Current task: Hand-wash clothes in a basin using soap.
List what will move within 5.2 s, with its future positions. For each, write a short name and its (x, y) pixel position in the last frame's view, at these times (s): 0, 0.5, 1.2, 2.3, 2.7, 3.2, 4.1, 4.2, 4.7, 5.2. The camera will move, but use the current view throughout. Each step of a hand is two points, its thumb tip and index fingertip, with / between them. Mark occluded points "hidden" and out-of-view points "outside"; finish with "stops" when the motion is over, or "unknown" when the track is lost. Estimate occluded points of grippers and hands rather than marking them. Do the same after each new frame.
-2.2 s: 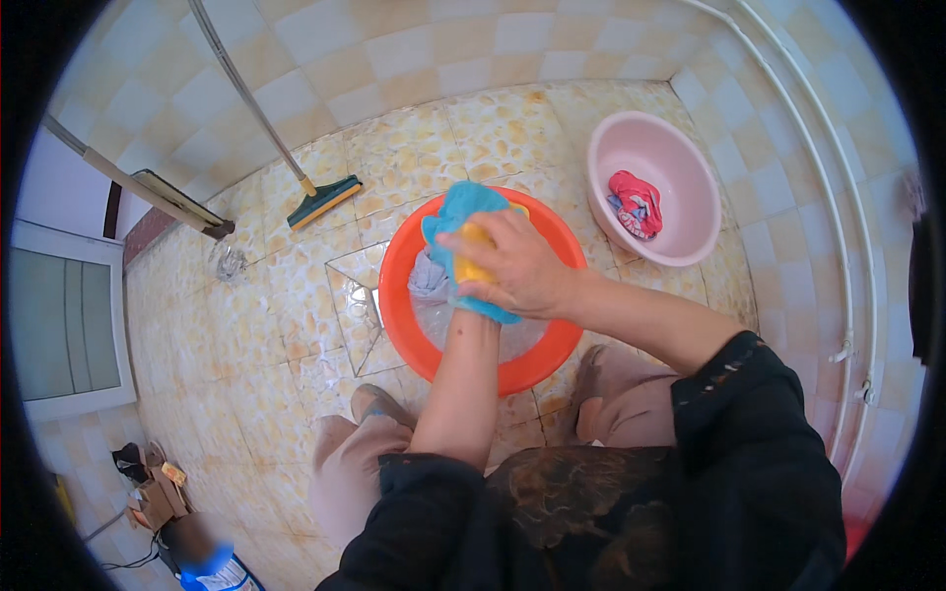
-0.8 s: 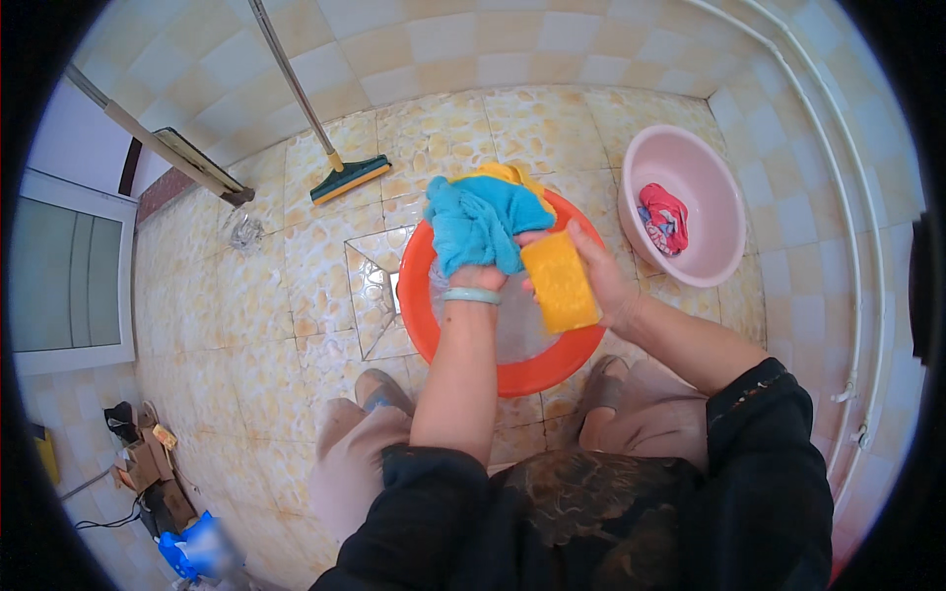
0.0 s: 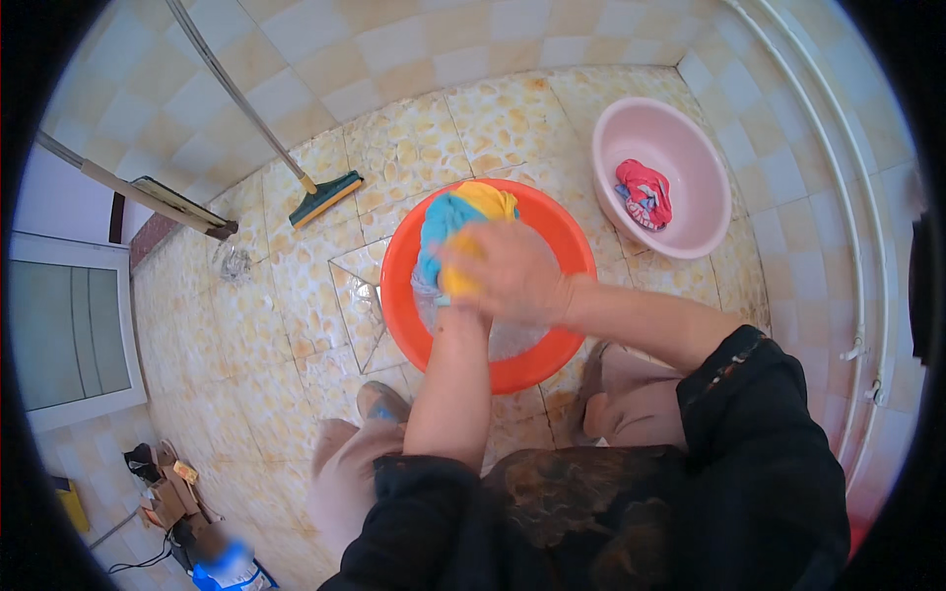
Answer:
blue and yellow cloth: (458, 219) (449, 215) (467, 217) (479, 222) (451, 240) (474, 285) (513, 291) (501, 282) (438, 298) (386, 294)
yellow soap bar: (461, 264) (460, 249) (466, 252) (528, 244) (456, 293) (473, 233) (498, 193) (516, 180) (530, 242) (502, 250)
left hand: (451, 216)/(476, 196) (457, 224)/(483, 207) (457, 210)/(475, 188) (457, 216)/(470, 199) (511, 224)/(518, 215) (507, 240)/(500, 231) (556, 268)/(553, 260) (536, 264)/(534, 255) (469, 301)/(452, 272) (444, 279)/(431, 267)
right hand: (464, 278)/(451, 230) (458, 275)/(439, 235) (466, 286)/(442, 251) (515, 175)/(502, 175) (462, 331)/(430, 290) (473, 268)/(456, 224) (483, 220)/(476, 186) (504, 197)/(502, 166) (517, 178)/(496, 181) (516, 158)/(437, 183)

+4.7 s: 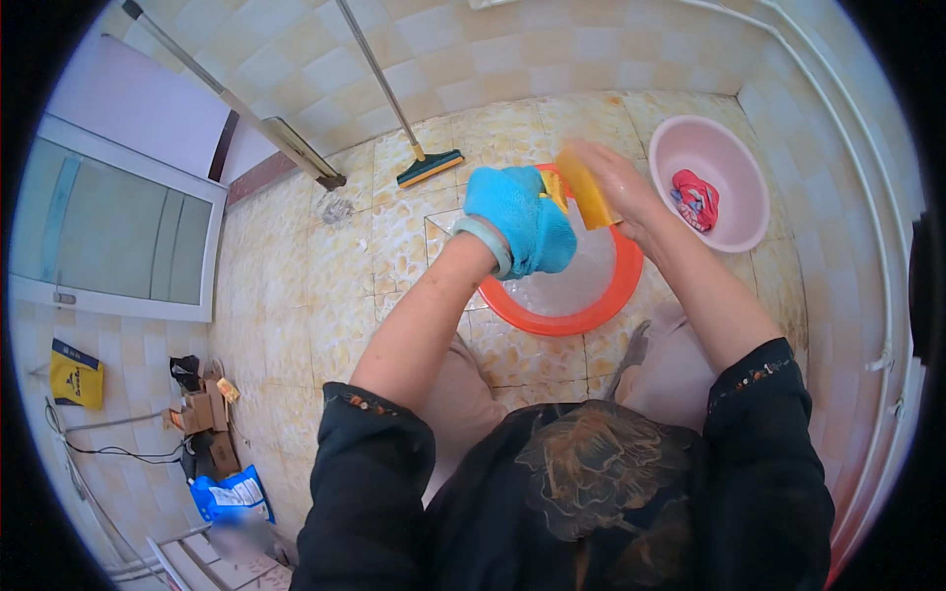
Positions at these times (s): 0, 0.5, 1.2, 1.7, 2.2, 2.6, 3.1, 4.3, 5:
blue and yellow cloth: (520, 219) (489, 198) (527, 138) (503, 162) (500, 138) (531, 170) (498, 156) (498, 191) (509, 180)
yellow soap bar: (587, 191) (566, 181) (597, 96) (574, 233) (520, 158) (572, 191) (535, 171) (510, 134) (546, 221)
left hand: (542, 221)/(532, 205) (528, 192)/(521, 184) (519, 222)/(511, 201) (484, 125)/(520, 121) (515, 141)/(538, 141) (537, 154)/(546, 152) (514, 141)/(507, 135) (478, 133)/(504, 138) (476, 134)/(509, 136)
right hand: (579, 142)/(568, 151) (577, 123)/(530, 138) (644, 45)/(576, 50) (607, 164)/(559, 167) (503, 179)/(504, 134) (562, 135)/(548, 151) (529, 165)/(541, 138) (511, 139)/(518, 128) (538, 149)/(518, 155)

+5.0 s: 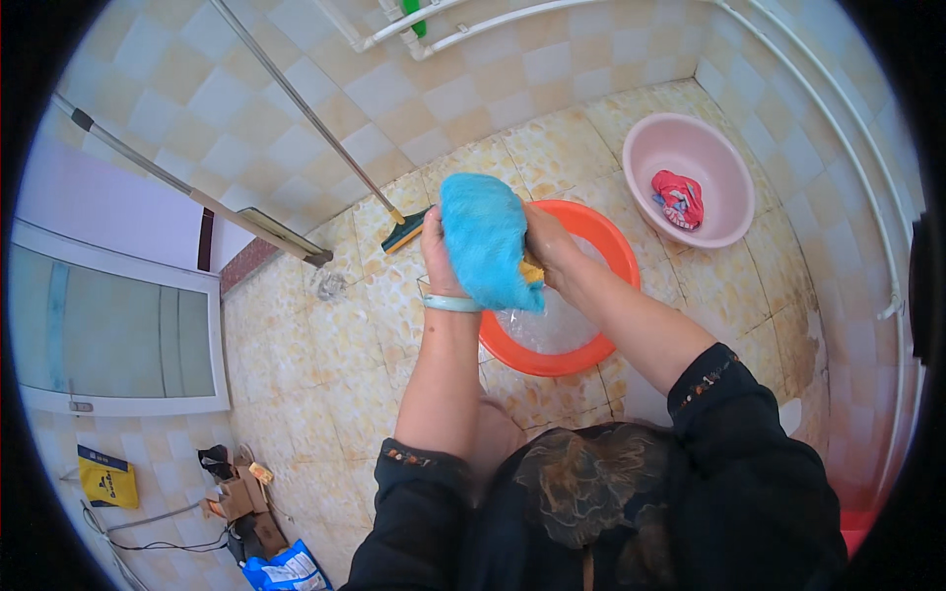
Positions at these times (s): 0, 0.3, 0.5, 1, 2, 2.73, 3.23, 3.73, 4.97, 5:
blue and yellow cloth: (486, 239) (503, 226) (486, 215) (518, 264) (463, 220) (526, 286) (455, 220) (505, 220) (523, 245) (520, 243)
yellow soap bar: (532, 270) (498, 261) (469, 253) (517, 172) (487, 220) (502, 230) (522, 282) (548, 157) (565, 163) (570, 166)
left hand: (442, 202)/(476, 197) (479, 197)/(511, 191) (461, 205)/(489, 196) (504, 208)/(533, 208) (465, 214)/(475, 204) (475, 201)/(498, 200) (409, 196)/(431, 191) (491, 204)/(508, 192) (514, 215)/(510, 202) (510, 213)/(506, 201)
right hand: (508, 200)/(490, 209) (505, 194)/(502, 167) (466, 271)/(458, 226) (489, 197)/(491, 154) (468, 252)/(464, 206) (486, 244)/(483, 196) (509, 218)/(492, 236) (534, 155)/(534, 145) (512, 169)/(520, 157) (516, 165)/(522, 158)

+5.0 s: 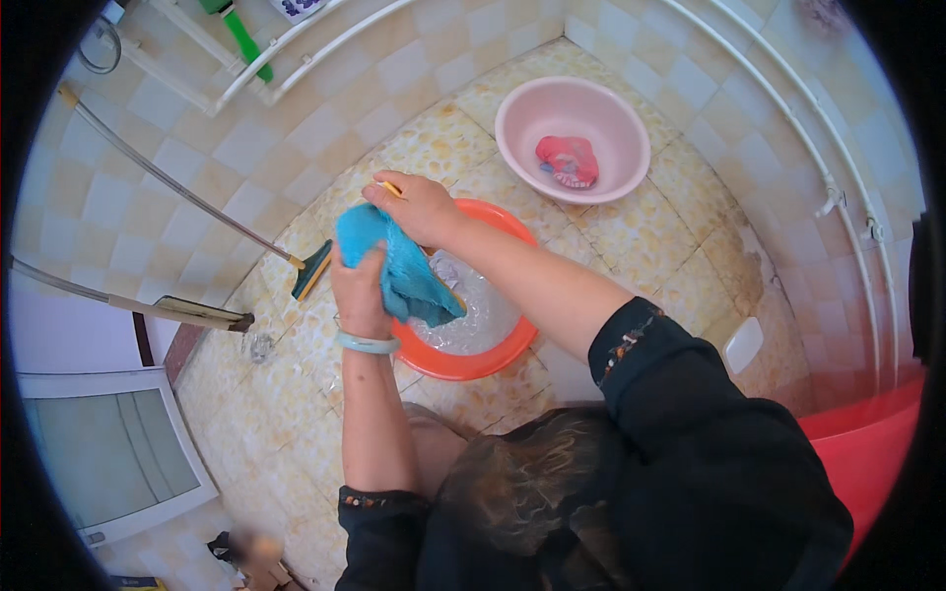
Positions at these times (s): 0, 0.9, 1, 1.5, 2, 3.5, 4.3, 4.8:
blue and yellow cloth: (398, 267) (354, 262) (352, 262) (366, 264) (359, 267) (381, 241) (412, 269) (417, 255)
yellow soap bar: (393, 189) (640, 245) (640, 281) (630, 239) (625, 238) (603, 239) stops
left hand: (377, 241)/(373, 230) (314, 240)/(333, 230) (310, 242)/(331, 232) (325, 238)/(342, 232) (316, 244)/(336, 236) (348, 256)/(334, 231) (409, 269)/(442, 244) (423, 247)/(422, 238)
right hand: (368, 192)/(378, 180) (647, 226)/(631, 227) (649, 263)/(635, 264) (640, 243)/(630, 237) (639, 250)/(633, 245) (395, 174)/(392, 196) (351, 244)/(383, 240) (416, 227)/(423, 216)

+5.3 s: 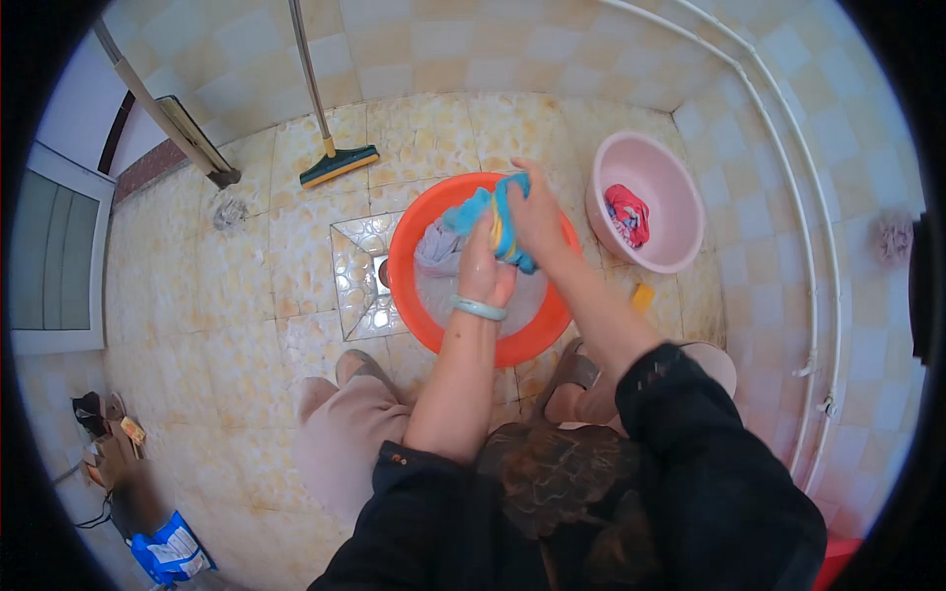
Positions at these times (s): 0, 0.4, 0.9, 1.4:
blue and yellow cloth: (500, 220) (487, 235) (452, 230) (453, 235)
left hand: (485, 203)/(499, 202) (474, 207)/(490, 202) (451, 229)/(469, 227) (440, 245)/(462, 242)
right hand: (512, 187)/(515, 182) (490, 193)/(498, 195) (465, 246)/(463, 241) (452, 274)/(441, 266)

